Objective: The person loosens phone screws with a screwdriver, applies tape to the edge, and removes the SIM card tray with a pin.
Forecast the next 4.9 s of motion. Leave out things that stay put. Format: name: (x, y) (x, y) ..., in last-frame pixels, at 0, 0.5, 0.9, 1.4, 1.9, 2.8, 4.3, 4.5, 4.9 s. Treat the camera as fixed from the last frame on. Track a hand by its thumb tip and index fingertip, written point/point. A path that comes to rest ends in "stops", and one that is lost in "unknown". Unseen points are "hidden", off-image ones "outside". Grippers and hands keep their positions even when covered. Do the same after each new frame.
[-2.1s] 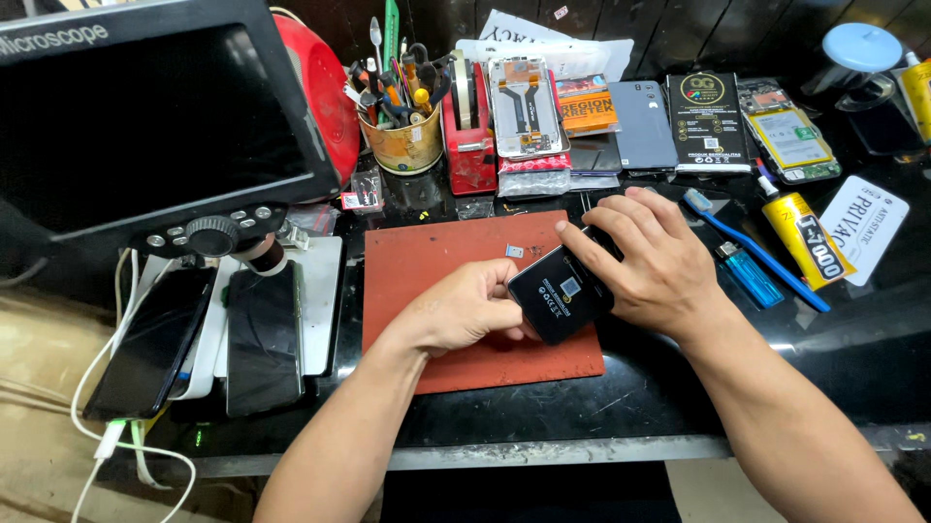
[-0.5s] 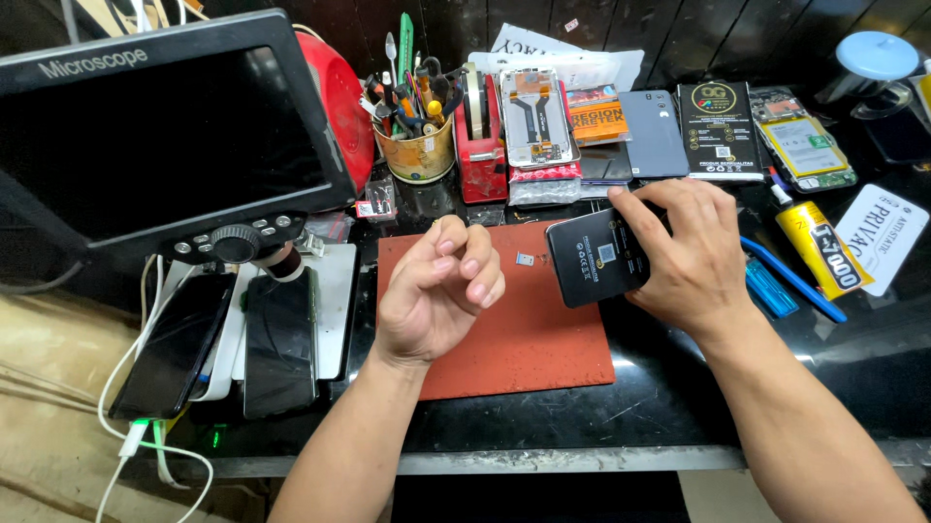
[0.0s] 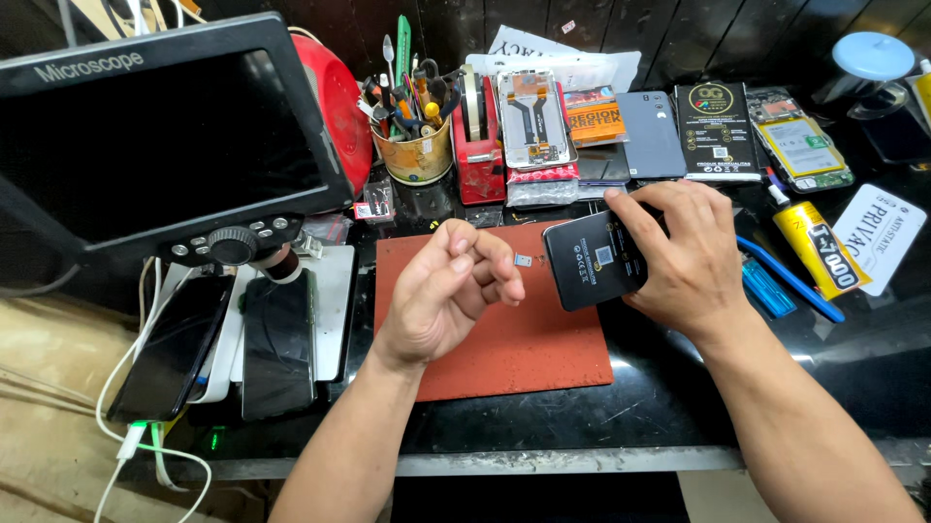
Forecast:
black smartphone with open back: (605, 259) (605, 258) (604, 258) (605, 260) (595, 267) (577, 281) (574, 258) stops
left hand: (462, 264)/(457, 255) (464, 260)/(455, 255) (468, 261)/(462, 253) (476, 257)/(469, 253) (512, 269)/(516, 267) (526, 316)/(535, 298) (514, 291)/(526, 273) stops
right hand: (612, 250)/(607, 190) (608, 252)/(606, 190) (610, 250)/(605, 189) (626, 255)/(608, 191) (620, 267)/(594, 200) (611, 251)/(567, 221) (595, 278)/(609, 197) (583, 278)/(610, 199) (567, 298)/(602, 207)

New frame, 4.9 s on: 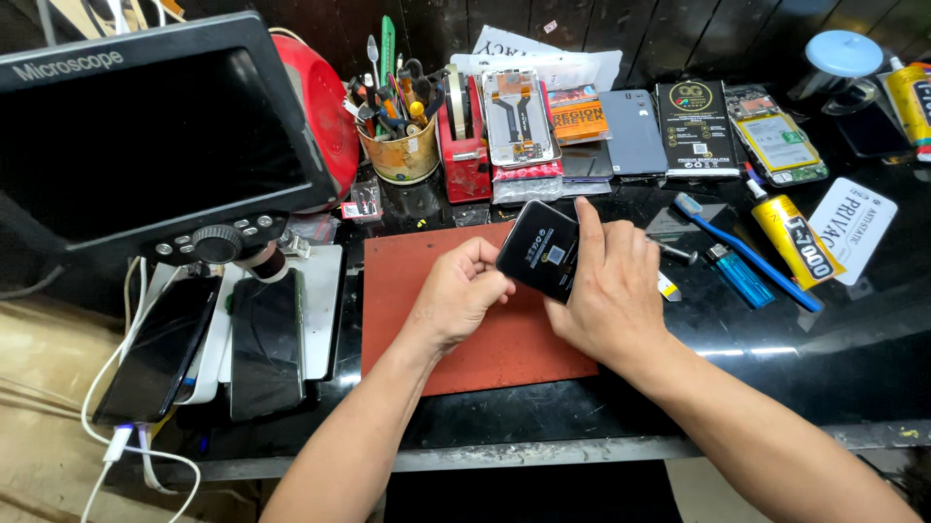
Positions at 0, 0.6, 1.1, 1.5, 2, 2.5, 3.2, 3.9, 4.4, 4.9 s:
black smartphone with open back: (554, 256) (549, 257) (537, 282) (542, 272) (559, 251) (570, 244) (576, 243) (587, 233) (532, 281) (483, 240)
left hand: (501, 285)/(512, 268) (515, 278)/(513, 251) (508, 285)/(503, 244) (542, 308)/(530, 244) (558, 338)/(561, 269) (554, 341)/(551, 270) (546, 330)/(539, 265) (546, 317)/(539, 253) (496, 235)/(558, 239) (439, 223)/(507, 210)
right hand: (552, 292)/(584, 201) (527, 316)/(571, 205) (546, 267)/(534, 223) (545, 259)/(543, 207) (569, 234)/(570, 192) (584, 226)/(584, 197) (591, 224)/(593, 205) (610, 216)/(607, 201) (553, 303)/(560, 297) (509, 326)/(505, 291)

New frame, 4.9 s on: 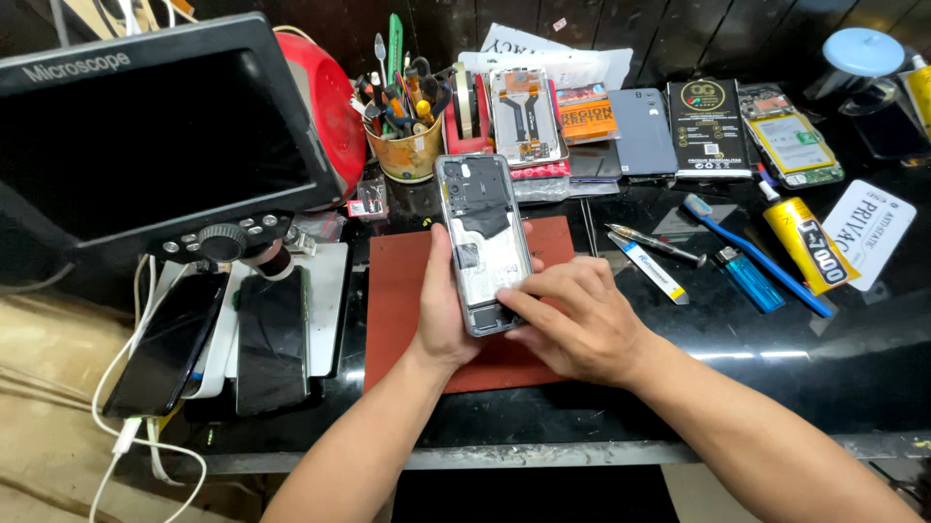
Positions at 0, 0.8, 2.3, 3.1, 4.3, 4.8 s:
black smartphone with open back: (484, 244) (471, 242) (477, 244) (523, 265) stops
slim metal screwdriver: (655, 244) (655, 244) (655, 244) (616, 234) (599, 238) (612, 245)
left hand: (440, 227)/(509, 214) (421, 239)/(496, 216) (424, 239)/(502, 210) (492, 245)/(542, 260) (506, 263)/(547, 260) (507, 267)/(546, 261)
right hand: (508, 332)/(504, 297) (521, 322)/(521, 315) (577, 259)/(574, 257) (609, 233)/(604, 218) stops

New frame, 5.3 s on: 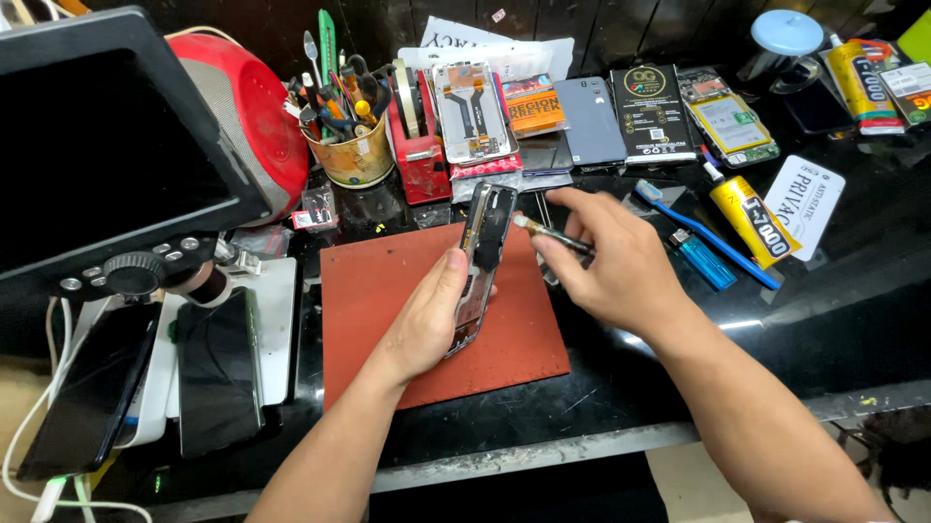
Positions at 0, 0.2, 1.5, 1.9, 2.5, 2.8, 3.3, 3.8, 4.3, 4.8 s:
black smartphone with open back: (480, 264) (480, 263) (442, 247) (409, 234) (412, 237) (412, 237) (408, 243) (419, 251) (427, 258) (451, 271)
slim metal screwdriver: (560, 238) (559, 237) (545, 221) (502, 256) (502, 287) (502, 306) (502, 341) (496, 340) (488, 352) (509, 377)
left hand: (456, 270)/(498, 256) (458, 269)/(497, 253) (402, 227)/(465, 219) (358, 217)/(427, 202) (362, 221)/(427, 204) (360, 218)/(424, 201) (360, 229)/(419, 211) (375, 236)/(423, 225) (384, 237)/(435, 227) (409, 233)/(471, 239)
right hand: (545, 237)/(546, 202) (548, 241)/(546, 211) (549, 231)/(536, 205) (511, 262)/(502, 246) (504, 270)/(514, 269) (503, 265)/(512, 261) (494, 298)/(468, 280) (488, 298)/(474, 279) (474, 315)/(478, 294) (484, 340)/(487, 320)

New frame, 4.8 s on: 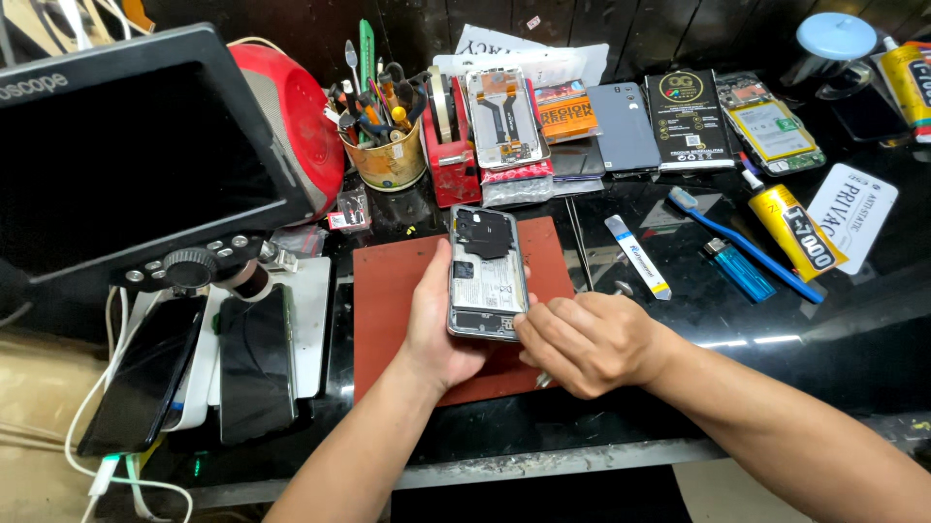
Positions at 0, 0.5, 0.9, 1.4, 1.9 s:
black smartphone with open back: (484, 273) (484, 263) (490, 260) (511, 238) (524, 254)
slim metal screwdriver: (545, 378) (545, 374) (541, 359) (613, 257) (627, 252)
left hand: (446, 235)/(505, 242) (438, 230)/(508, 233) (466, 247)/(482, 222) (474, 257)/(479, 239) (461, 258)/(476, 252)
right hand: (521, 340)/(523, 321) (535, 341)/(522, 320) (496, 336)/(500, 278) (561, 268)/(548, 246) (568, 270)/(547, 243)

